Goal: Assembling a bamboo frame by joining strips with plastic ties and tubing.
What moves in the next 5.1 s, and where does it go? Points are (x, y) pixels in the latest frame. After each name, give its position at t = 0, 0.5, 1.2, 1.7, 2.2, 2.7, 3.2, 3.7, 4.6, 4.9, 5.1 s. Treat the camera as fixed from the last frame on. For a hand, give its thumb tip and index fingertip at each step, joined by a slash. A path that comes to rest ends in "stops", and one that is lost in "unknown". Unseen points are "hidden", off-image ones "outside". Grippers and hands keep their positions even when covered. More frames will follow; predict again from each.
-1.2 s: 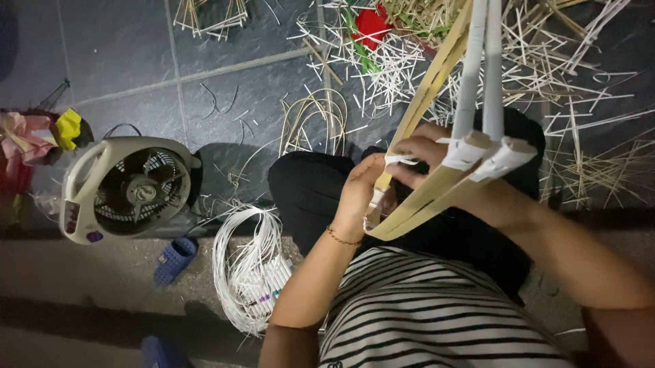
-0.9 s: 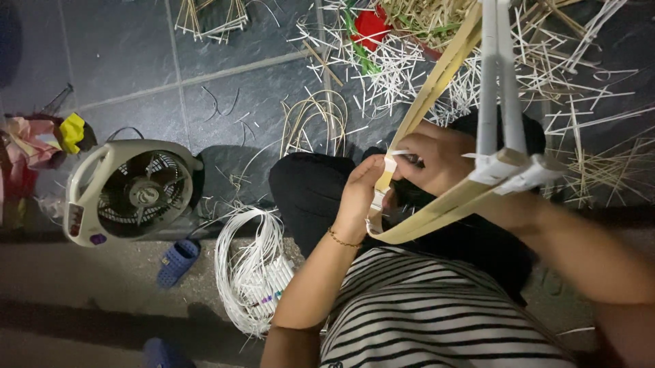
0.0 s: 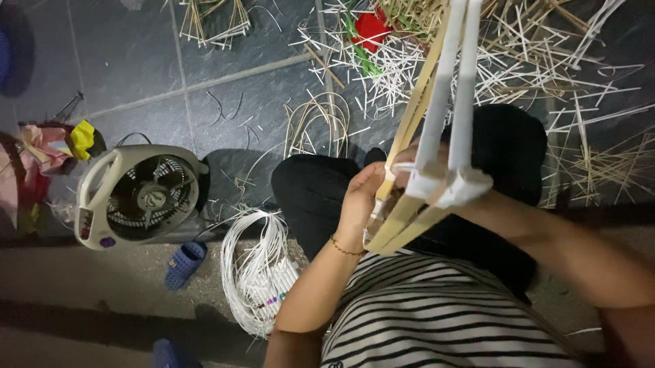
curved bamboo frame with white tubing: (422, 143) (417, 143) (366, 120) (412, 143) (413, 138) (408, 145) (387, 161) (426, 174) (454, 170) (443, 169) (428, 162)
green-handled scissors: hidden hidden (585, 261) (597, 254) (535, 276) (552, 261) (588, 254) (614, 277) stops
white plastic tie strip: (397, 169) (423, 175) (453, 183) (463, 188) (473, 185) (469, 191) (469, 201) (454, 206) (409, 180) (409, 180) (410, 186)
left hand: (382, 168)/(395, 170) (382, 169)/(398, 170) (378, 163)/(390, 173) (392, 177)/(403, 174) (372, 162)/(391, 165) (363, 162)/(380, 160) (386, 174)/(408, 178) (394, 184)/(410, 188) (390, 187)/(407, 195) (393, 187)/(409, 193) (394, 186)/(410, 188)
right hand: (399, 174)/(398, 153) (403, 177)/(405, 154) (619, 228)/(637, 222) (591, 274)/(608, 262) (532, 289)/(506, 267) (535, 274)/(535, 264) (583, 253)/(589, 255) (458, 233)/(451, 234) (407, 189)/(412, 184) (406, 185)/(412, 176) (404, 194)/(416, 171)

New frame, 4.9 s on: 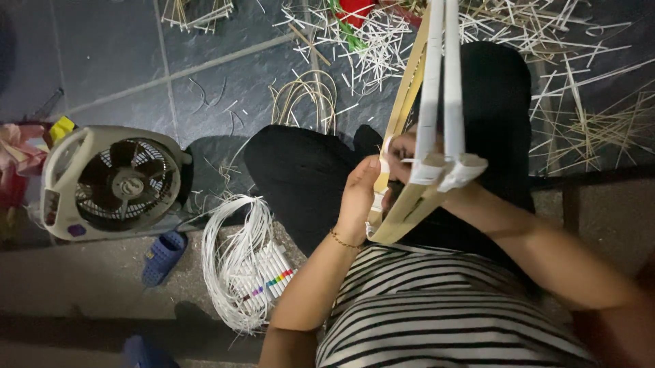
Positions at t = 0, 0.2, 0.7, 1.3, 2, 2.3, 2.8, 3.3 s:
curved bamboo frame with white tubing: (422, 138) (407, 134) (409, 123) (332, 121) (305, 109) (323, 171) (355, 127) (462, 108)
green-handled scissors: (571, 215) (571, 215) (571, 215) (571, 215) (571, 215) (579, 243) (548, 289) (565, 232)
white plastic tie strip: (389, 149) (389, 154) (390, 168) (390, 184) (414, 186) (450, 176) (481, 166) hidden
left hand: (374, 160)/(390, 166) (375, 160)/(391, 162) (375, 162)/(389, 157) (369, 153)/(385, 150) (388, 134)/(397, 130) (395, 132)/(400, 129) (406, 144)/(405, 148) (391, 144)/(392, 146)
right hand: (385, 154)/(392, 145) (385, 164)/(396, 141) (390, 185)/(391, 176) (405, 214)/(405, 210) (559, 220)/(580, 209) (559, 257)/(586, 228) (487, 246)/(499, 211) (566, 227)/(572, 219)

